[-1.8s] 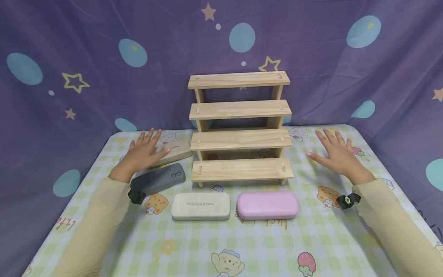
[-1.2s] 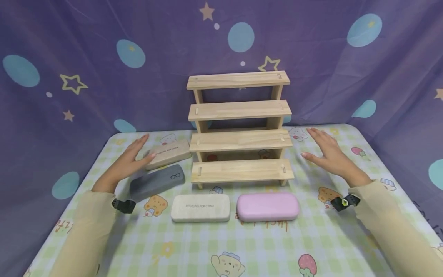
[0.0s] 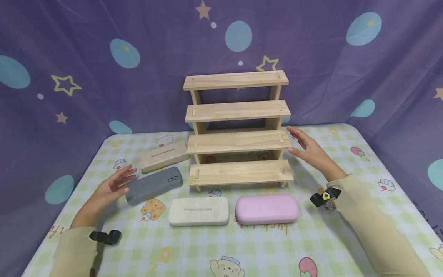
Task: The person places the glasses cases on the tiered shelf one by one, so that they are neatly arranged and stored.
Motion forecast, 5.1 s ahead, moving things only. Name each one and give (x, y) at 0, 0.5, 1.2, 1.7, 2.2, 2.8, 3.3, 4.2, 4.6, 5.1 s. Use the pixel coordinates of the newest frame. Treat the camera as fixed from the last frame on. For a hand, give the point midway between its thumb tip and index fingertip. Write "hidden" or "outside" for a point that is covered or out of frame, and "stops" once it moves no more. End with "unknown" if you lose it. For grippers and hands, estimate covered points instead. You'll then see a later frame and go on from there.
dark gray glasses case: (154, 185) (154, 184) (154, 184) (154, 183) (153, 184) (149, 177) (156, 166) (198, 147) (216, 135) (227, 113)
left hand: (126, 176) (130, 187) (134, 189) (136, 190) (133, 187) (127, 179) (133, 166) (175, 145) (192, 135) (203, 112)

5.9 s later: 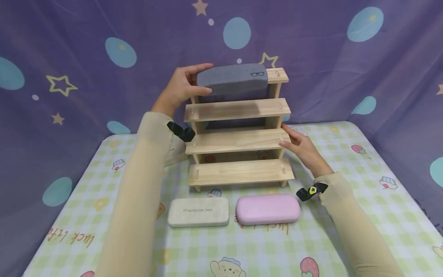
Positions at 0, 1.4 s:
dark gray glasses case: (233, 79) (235, 69)
left hand: (208, 77) (215, 67)

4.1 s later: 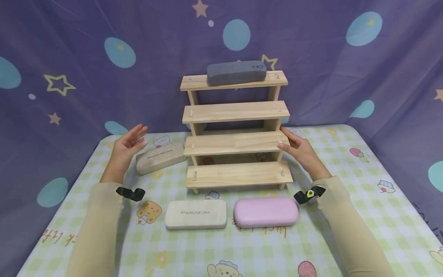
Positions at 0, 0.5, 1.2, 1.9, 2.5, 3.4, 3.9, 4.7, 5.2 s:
beige glasses case: (161, 158) (161, 158) (160, 159) (162, 158) (161, 158) (154, 147) (147, 135) (174, 118) (206, 111)
left hand: (139, 133) (136, 147) (140, 157) (144, 160) (143, 160) (133, 149) (122, 138) (149, 118) (181, 110)

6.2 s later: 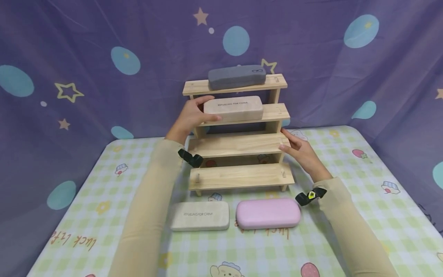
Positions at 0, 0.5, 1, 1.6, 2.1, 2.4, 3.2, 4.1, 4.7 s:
left hand: (213, 107) (215, 106) (216, 106) (201, 111) (189, 133) (190, 150) (195, 192) (182, 206) (180, 212)

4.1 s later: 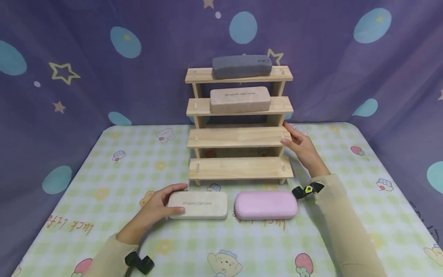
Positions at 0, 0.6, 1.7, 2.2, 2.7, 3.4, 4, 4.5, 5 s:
off-white glasses case: (198, 205) (195, 206) (197, 206) (197, 203) (200, 189) (223, 159) (233, 142) (237, 137) (239, 136)
left hand: (181, 196) (179, 202) (181, 206) (179, 203) (181, 189) (202, 159) (213, 142) (218, 136) (220, 134)

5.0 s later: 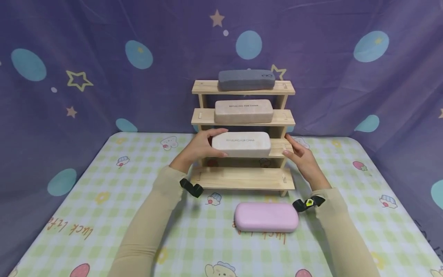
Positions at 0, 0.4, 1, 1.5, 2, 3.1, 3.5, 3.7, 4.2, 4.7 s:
pink glasses case: (267, 217) (267, 217) (267, 217) (267, 217) (267, 217) (266, 217) (266, 217) (266, 217) (262, 214) (258, 205)
left hand: (223, 142) (224, 142) (214, 143) (215, 163) (235, 194) (248, 215) (248, 216) (248, 217) (244, 213) (238, 202)

